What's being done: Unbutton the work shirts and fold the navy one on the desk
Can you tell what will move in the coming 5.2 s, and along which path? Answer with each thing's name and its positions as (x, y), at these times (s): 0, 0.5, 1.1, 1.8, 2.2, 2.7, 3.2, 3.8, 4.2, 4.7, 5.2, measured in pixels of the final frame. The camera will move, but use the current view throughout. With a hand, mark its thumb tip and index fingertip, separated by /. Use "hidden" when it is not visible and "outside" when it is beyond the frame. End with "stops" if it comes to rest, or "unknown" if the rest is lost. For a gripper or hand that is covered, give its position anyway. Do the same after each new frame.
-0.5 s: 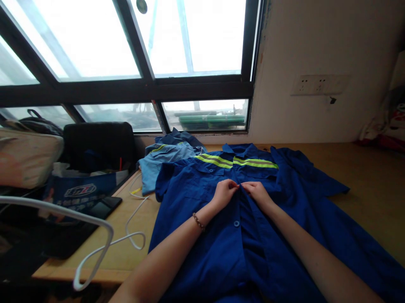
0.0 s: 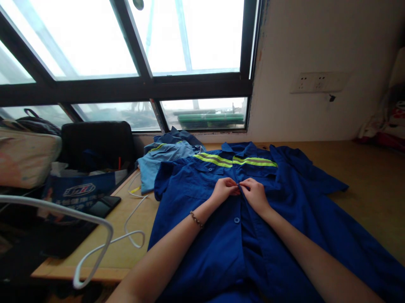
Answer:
navy work shirt with yellow reflective stripe: (248, 221) (248, 221) (249, 221) (251, 198) (251, 200) (252, 202) (252, 201) (253, 204) stops
left hand: (241, 187)/(238, 187) (238, 186)/(234, 185) (240, 188)/(235, 183) (237, 167)/(237, 163) (237, 165)/(238, 162) (238, 173)/(240, 164) (240, 183)/(239, 180) (241, 193)/(240, 191) (245, 193)/(243, 192) (246, 190)/(241, 190) (243, 189)/(239, 190)
right hand: (243, 185)/(238, 185) (239, 188)/(241, 187) (241, 183)/(243, 189) (243, 164)/(241, 166) (248, 187)/(250, 188) (246, 195)/(247, 196) (252, 190)/(246, 189) (243, 197)/(250, 199) (247, 190)/(247, 190) (247, 188)/(244, 188) (245, 193)/(246, 192)

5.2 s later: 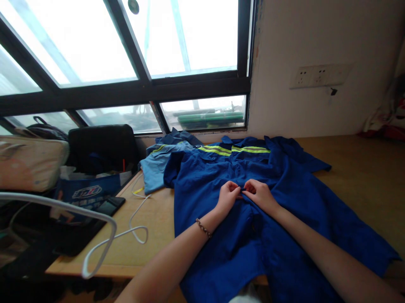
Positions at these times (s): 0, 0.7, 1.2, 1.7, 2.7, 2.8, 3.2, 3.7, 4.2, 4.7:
navy work shirt with yellow reflective stripe: (254, 202) (254, 203) (254, 186) stops
left hand: (242, 188)/(238, 188) (244, 193)/(240, 184) (241, 178)/(241, 167) (241, 186)/(244, 178) (255, 214)/(249, 216) (253, 213)/(249, 215) (249, 209)/(249, 207) (247, 196)/(245, 194) (247, 197)/(245, 195) (247, 199)/(247, 198)
right hand: (244, 191)/(245, 190) (244, 185)/(249, 194) (249, 197)/(251, 199) (251, 203)/(257, 201) (263, 190)/(258, 192) (258, 202)/(254, 205) (258, 199)/(253, 201) (253, 195)/(248, 193) (252, 199)/(246, 197) (250, 197)/(248, 198)

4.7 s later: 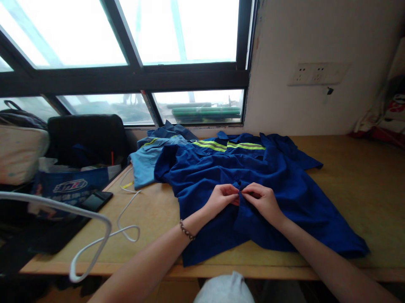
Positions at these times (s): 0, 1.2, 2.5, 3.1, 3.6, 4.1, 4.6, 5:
left hand: (242, 196)/(241, 194) (237, 194)/(231, 190) (243, 200)/(240, 193) (238, 191)/(233, 192) (239, 182)/(237, 180) (235, 186)/(234, 175) (251, 217)/(248, 212) (253, 192)/(248, 190)
right hand: (244, 194)/(242, 195) (241, 196)/(240, 190) (244, 188)/(251, 202) (237, 207)/(239, 209) (237, 220)/(239, 214) (258, 177)/(254, 180) (256, 178)/(253, 181) (251, 184)/(248, 187)

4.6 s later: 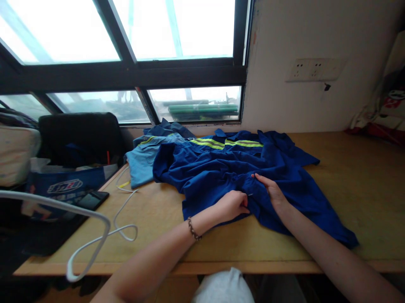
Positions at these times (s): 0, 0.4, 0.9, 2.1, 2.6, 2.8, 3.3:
left hand: (248, 213)/(246, 209) (250, 188)/(245, 187) (245, 182)/(242, 184) (247, 186)/(241, 188) (241, 187)/(238, 184) stops
right hand: (254, 175)/(251, 178) (249, 181)/(245, 184) (253, 176)/(248, 185) (245, 190)/(247, 189) (247, 183)/(246, 186) stops

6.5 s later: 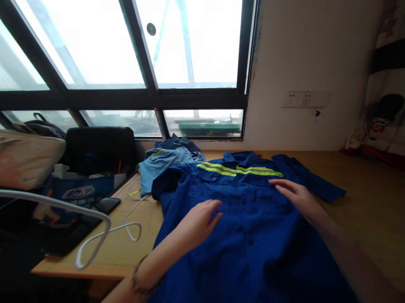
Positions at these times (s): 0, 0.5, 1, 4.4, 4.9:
navy work shirt with yellow reflective stripe: (248, 231) (245, 219) stops
left hand: (220, 214)/(223, 206) (216, 171)/(208, 166) (203, 167)/(199, 167) (221, 179)/(214, 170) (210, 163)/(210, 166)

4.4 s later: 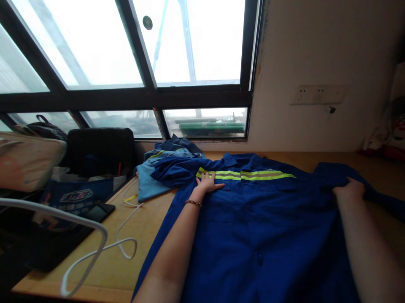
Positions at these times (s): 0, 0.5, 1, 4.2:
left hand: (223, 185)/(215, 174) (210, 167)/(210, 170) (202, 163)/(205, 166) (208, 175)/(206, 168)

